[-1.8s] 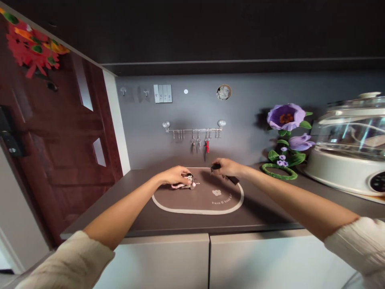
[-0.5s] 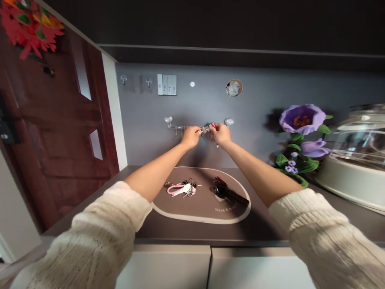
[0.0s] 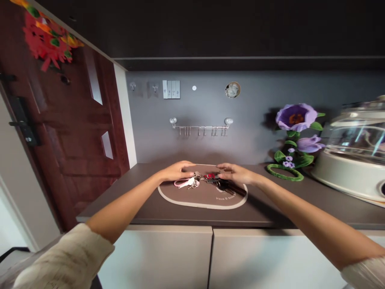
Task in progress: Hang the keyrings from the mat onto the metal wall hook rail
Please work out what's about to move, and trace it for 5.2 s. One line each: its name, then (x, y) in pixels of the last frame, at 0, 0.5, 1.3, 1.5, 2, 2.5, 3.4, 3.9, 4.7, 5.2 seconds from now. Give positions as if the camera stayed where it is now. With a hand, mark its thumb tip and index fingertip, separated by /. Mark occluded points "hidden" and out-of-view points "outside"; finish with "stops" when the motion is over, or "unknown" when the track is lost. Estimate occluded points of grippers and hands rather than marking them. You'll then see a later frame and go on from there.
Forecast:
keyring with pink loop strap: (185, 183) (185, 183) (185, 183) (185, 183) (185, 183) (187, 183) (186, 166) (188, 162) (186, 173) (184, 168)
left hand: (194, 175)/(197, 166) (201, 176)/(200, 170) (176, 149)/(177, 167) (174, 148)/(175, 167) (192, 163)/(190, 162) (191, 176)/(188, 180) (185, 158)/(186, 160) (184, 156)/(185, 159) (190, 159)/(188, 160) (189, 155)/(188, 156)
right hand: (219, 177)/(215, 167) (210, 175)/(211, 171) (224, 149)/(224, 168) (224, 148)/(223, 167) (200, 153)/(200, 149) (199, 163)/(196, 161) (190, 162)/(190, 161) (194, 156)/(194, 157) (192, 156)/(192, 157) (191, 157)/(192, 159)

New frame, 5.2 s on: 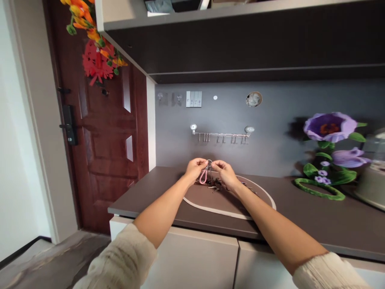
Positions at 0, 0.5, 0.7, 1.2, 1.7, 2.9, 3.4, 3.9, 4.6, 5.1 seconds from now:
keyring with pink loop strap: (206, 173) (201, 153) (197, 148) (194, 149) stops
keyring with brown patterned strap: (205, 182) (205, 182) (205, 182) (205, 182) (205, 182) (205, 182) (214, 185) (215, 185) (213, 178) (215, 178)
left hand: (209, 161)/(207, 162) (190, 155)/(192, 157) (189, 157)/(191, 158) (189, 158)/(191, 159) (189, 158)/(191, 159) (212, 176)/(214, 178) (217, 181)/(220, 182) (217, 178)/(217, 181) (214, 169)/(213, 172) (214, 162)/(214, 164)
right hand: (211, 163)/(212, 165) (206, 145)/(206, 146) (203, 142)/(202, 143) (201, 141)/(200, 143) (202, 144)/(200, 145) (222, 166)/(220, 165) (226, 174)/(222, 170) (225, 176)/(221, 173) (220, 174)/(218, 174) (221, 165)/(217, 164)

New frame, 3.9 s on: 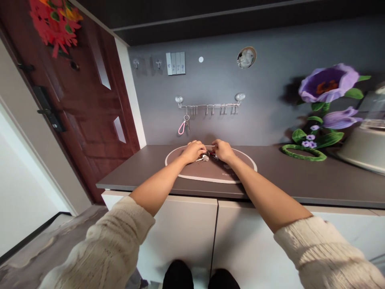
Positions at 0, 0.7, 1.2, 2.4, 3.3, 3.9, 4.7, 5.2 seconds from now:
keyring with brown patterned strap: (203, 157) (201, 150) (202, 150) (201, 149) (191, 124) (189, 124) (188, 126) (187, 127)
left hand: (205, 150)/(206, 153) (201, 141)/(201, 144) (201, 134)/(201, 136) (200, 133)/(201, 136) (179, 130)/(184, 132) (179, 131)/(183, 132) (179, 131)/(183, 133) (182, 131)/(186, 133)
right hand: (214, 147)/(211, 145) (209, 146)/(207, 146) (208, 136)/(204, 136) (205, 134)/(206, 137) (196, 115)/(195, 115) (194, 114)/(193, 114) (195, 117)/(194, 119) (197, 123)/(198, 122)

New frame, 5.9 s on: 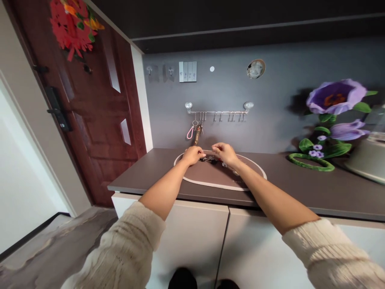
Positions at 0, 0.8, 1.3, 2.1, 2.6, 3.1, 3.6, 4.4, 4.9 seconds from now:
small keyring with black-headed key: (204, 159) (201, 158) (204, 154) (204, 151) (204, 148) (206, 150) (211, 146) (204, 124) (202, 124)
left hand: (204, 155)/(204, 155) (200, 153)/(201, 155) (202, 146)/(203, 150) (205, 145)/(206, 148) (203, 145)/(204, 147) (205, 148)/(206, 151) (203, 146)/(203, 149) (197, 141)/(198, 144) (196, 140)/(197, 144)
right hand: (213, 148)/(212, 148) (211, 153)/(208, 153) (207, 152)/(207, 153) (207, 150)/(207, 151) (209, 147)/(207, 148) (211, 145)/(210, 147) (215, 143)/(214, 145) (208, 119)/(206, 120) (206, 120)/(204, 121)

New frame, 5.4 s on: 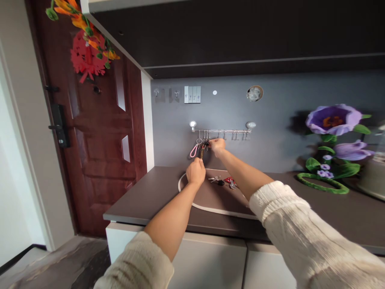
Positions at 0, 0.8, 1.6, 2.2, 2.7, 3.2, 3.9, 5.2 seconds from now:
keyring with silver keys: (214, 180) (214, 180) (215, 178) (215, 178) (217, 176) (218, 172) (216, 166) (210, 145)
left hand: (200, 160)/(201, 163) (209, 164)/(209, 166) (212, 175)/(215, 177) (212, 174)/(214, 175) (216, 171)/(217, 171) (217, 166)/(217, 168) (214, 161)/(215, 164) (203, 156)/(205, 158)
right hand: (208, 140)/(207, 142) (219, 157)/(217, 155) (222, 175)/(218, 173) (222, 177)/(219, 176) (221, 169)/(218, 169) (220, 165)/(217, 164) (218, 162)/(218, 164) (214, 139)/(213, 138)

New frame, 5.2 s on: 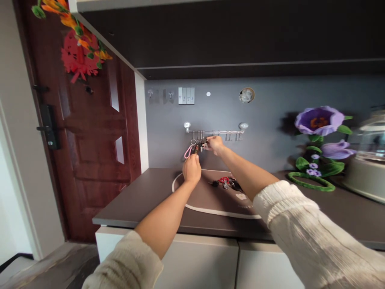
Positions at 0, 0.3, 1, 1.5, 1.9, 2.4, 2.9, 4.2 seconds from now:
small keyring with black-headed key: (215, 184) (215, 184) (215, 184) (215, 184) (215, 184) (213, 183) (210, 180) (214, 172)
left hand: (196, 156)/(199, 158) (197, 157)/(199, 159) (202, 160)/(204, 162) (208, 168)/(210, 169) (213, 178)/(215, 178) (212, 178)/(213, 181) (209, 172)/(211, 174) (211, 164)/(211, 165)
right hand: (208, 140)/(207, 138) (206, 139)/(205, 139) (208, 146)/(207, 145) (214, 156)/(213, 157) (220, 173)/(218, 172) (218, 175)/(216, 175) (218, 176)/(215, 176) (214, 167)/(214, 168)

